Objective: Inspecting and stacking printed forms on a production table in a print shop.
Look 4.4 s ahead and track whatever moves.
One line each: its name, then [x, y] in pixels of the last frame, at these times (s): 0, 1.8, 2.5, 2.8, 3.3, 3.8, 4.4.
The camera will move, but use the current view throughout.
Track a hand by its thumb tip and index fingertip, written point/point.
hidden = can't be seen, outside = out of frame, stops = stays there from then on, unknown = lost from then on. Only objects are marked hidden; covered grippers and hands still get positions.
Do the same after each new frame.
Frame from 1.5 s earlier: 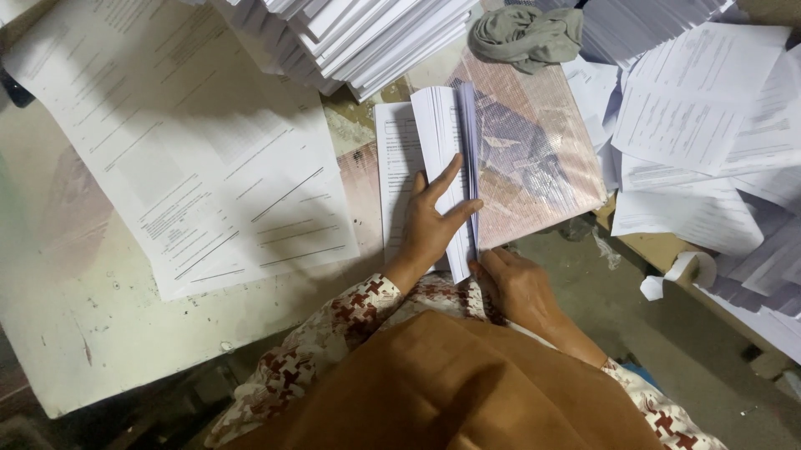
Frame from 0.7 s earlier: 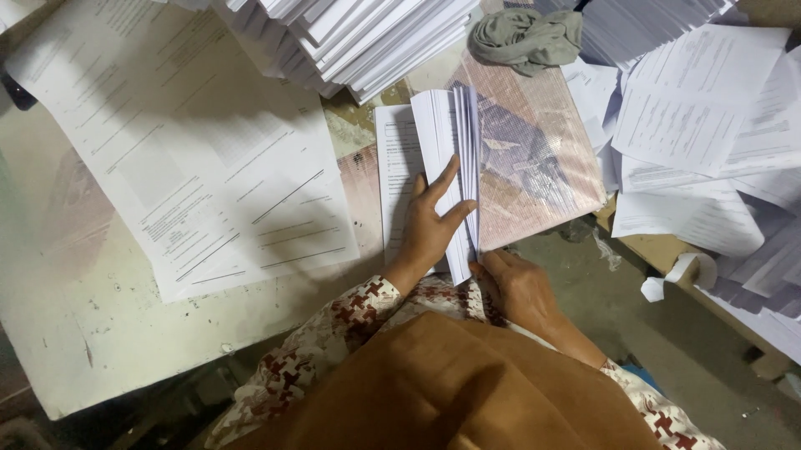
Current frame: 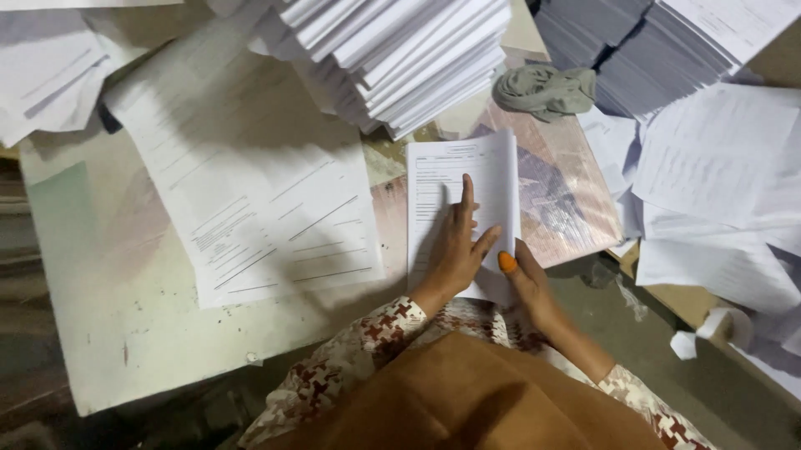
stack of printed forms: [461, 215] [508, 212] [532, 198] [535, 202] [536, 202] [542, 202] [505, 211]
thin bunch of printed sheets: hidden outside outside outside outside outside [675, 202]
left hand: [497, 231]/[473, 176] [383, 247]/[364, 209] [493, 204]/[472, 195] [495, 206]/[484, 206] [495, 208]/[485, 205] [499, 204]/[469, 186] [459, 237]/[460, 225]
right hand: [499, 252]/[494, 235] [587, 273]/[578, 274] [783, 49]/[767, 53] [758, 42]/[759, 40] [765, 35]/[765, 35] [794, 28]/outside [612, 287]/[628, 281]

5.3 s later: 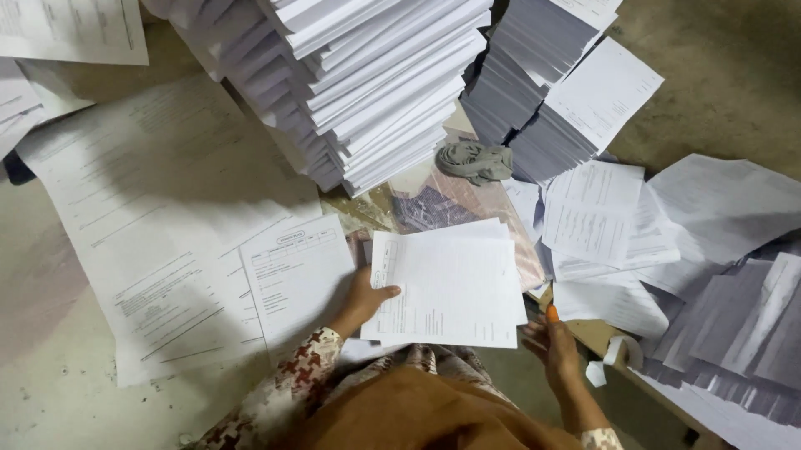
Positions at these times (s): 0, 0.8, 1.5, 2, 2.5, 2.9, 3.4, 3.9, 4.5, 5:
stack of printed forms: [444, 288] [471, 264] [475, 271] [446, 274] [436, 275] [437, 278] [440, 273] stops
left hand: [399, 288]/[392, 269] [397, 271]/[376, 240] [404, 265]/[394, 247] [424, 230]/[418, 213] [462, 250]/[461, 237] [467, 288]/[468, 270] [468, 328]/[467, 307] [462, 283]/[460, 255] [460, 275]/[458, 253] [458, 269]/[455, 250]
right hand: [551, 308]/[529, 318] [517, 295]/[535, 269] [508, 292]/[522, 279] [500, 304]/[514, 294] [473, 314]/[485, 319] [499, 318]/[497, 336] [493, 321]/[499, 329] [497, 320]/[506, 329] [484, 333]/[499, 334] [482, 328]/[502, 334]

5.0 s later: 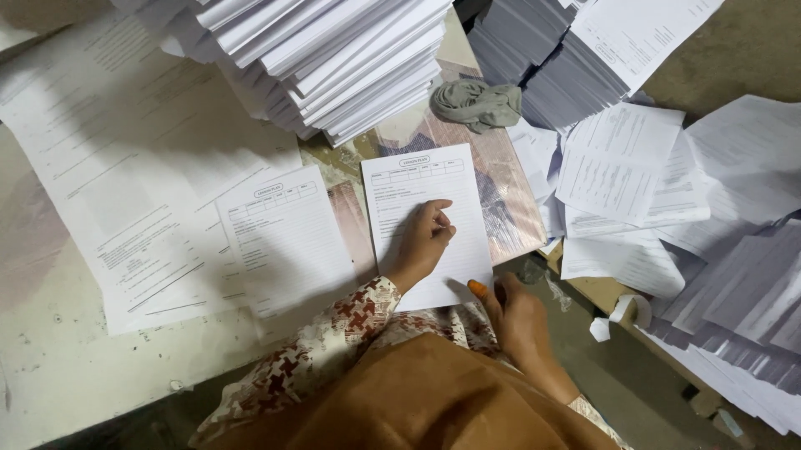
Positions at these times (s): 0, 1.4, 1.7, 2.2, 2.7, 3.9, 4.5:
left hand: [450, 228]/[448, 206] [462, 237]/[432, 191] [462, 237]/[432, 191] [460, 237]/[432, 193] [454, 235]/[427, 194] [463, 234]/[444, 221] [450, 228]/[440, 216]
right hand: [471, 291]/[494, 297] [457, 301]/[460, 297] [458, 301]/[461, 297] [457, 302]/[462, 298] [455, 303]/[462, 296] [456, 301]/[464, 302] [463, 304]/[482, 296]

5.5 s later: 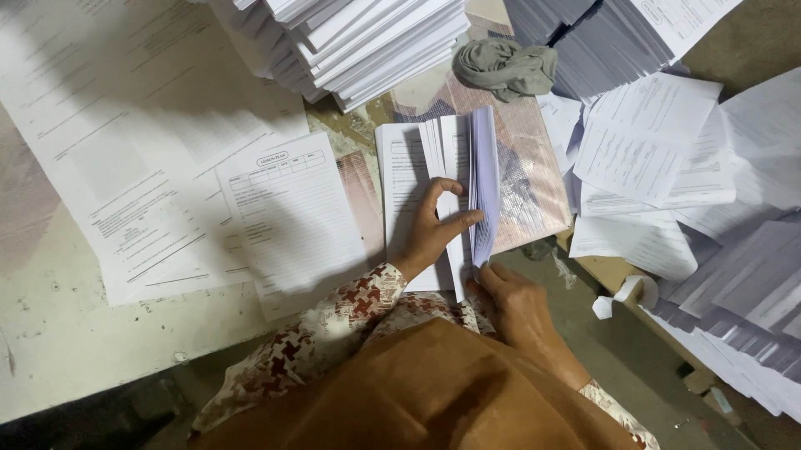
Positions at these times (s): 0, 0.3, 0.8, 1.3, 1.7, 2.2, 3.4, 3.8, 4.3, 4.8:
left hand: [481, 214]/[461, 193] [477, 211]/[460, 195] [465, 210]/[468, 172] [484, 221]/[458, 165] [468, 208]/[445, 154] [487, 219]/[467, 165] [466, 208]/[453, 155] [483, 216]/[469, 166] [487, 214]/[464, 163] [463, 208]/[471, 165]
right hand: [473, 285]/[476, 283] [473, 286]/[480, 284] [476, 285]/[489, 285] [472, 284]/[481, 284] [471, 285]/[502, 280] [467, 284]/[482, 286] [483, 285]/[500, 276] [472, 286]/[480, 283] [472, 282]/[479, 282] [478, 280]/[504, 284]

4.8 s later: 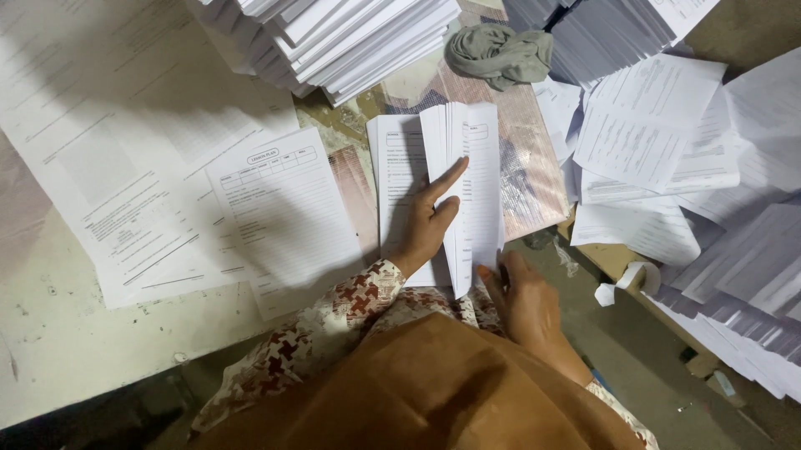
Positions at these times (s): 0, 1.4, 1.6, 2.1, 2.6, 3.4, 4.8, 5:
left hand: [457, 203]/[464, 158] [475, 207]/[464, 159] [484, 210]/[460, 158] [478, 206]/[458, 161] [472, 206]/[470, 159] [479, 206]/[464, 158] [469, 200]/[459, 149] [463, 202]/[474, 162]
right hand: [474, 275]/[500, 279] [468, 280]/[479, 277] [469, 278]/[475, 276] [468, 279]/[482, 279] [475, 276]/[488, 275] [469, 273]/[483, 278] [475, 278]/[494, 275] [480, 273]/[506, 276]

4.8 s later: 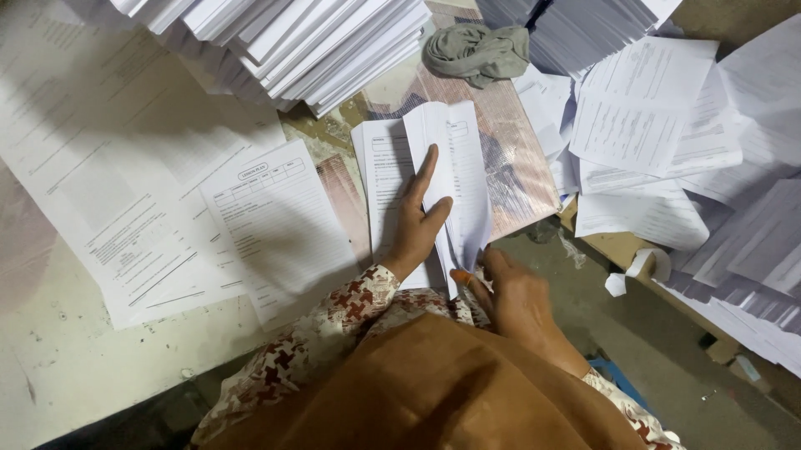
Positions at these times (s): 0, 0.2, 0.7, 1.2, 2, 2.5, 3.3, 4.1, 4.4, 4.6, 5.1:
stack of printed forms: [425, 198] [426, 198] [423, 196] [424, 196] [423, 195] [422, 196] [418, 206] [411, 209] [426, 210] [431, 208] [435, 204]
stack of printed forms: [280, 233] [280, 233] [280, 233] [280, 233] [280, 233] [280, 233] [280, 233] [280, 233] [280, 233] [280, 233] [297, 238]
left hand: [452, 198]/[437, 148] [446, 201]/[453, 160] [471, 205]/[445, 154] [465, 203]/[443, 154] [471, 208]/[445, 154] [466, 203]/[445, 156] [439, 205]/[435, 152] [437, 206]/[414, 151] [438, 236]/[420, 182] [338, 272]/[325, 240] [297, 294]/[219, 300]
right hand: [464, 275]/[483, 271] [469, 270]/[496, 271] [463, 272]/[470, 272] [464, 271]/[472, 271] [462, 271]/[462, 270] [464, 272]/[470, 272] [495, 240]/[475, 228] [491, 231]/[479, 206] [473, 217]/[475, 211] [472, 225]/[481, 216] [473, 227]/[481, 210]

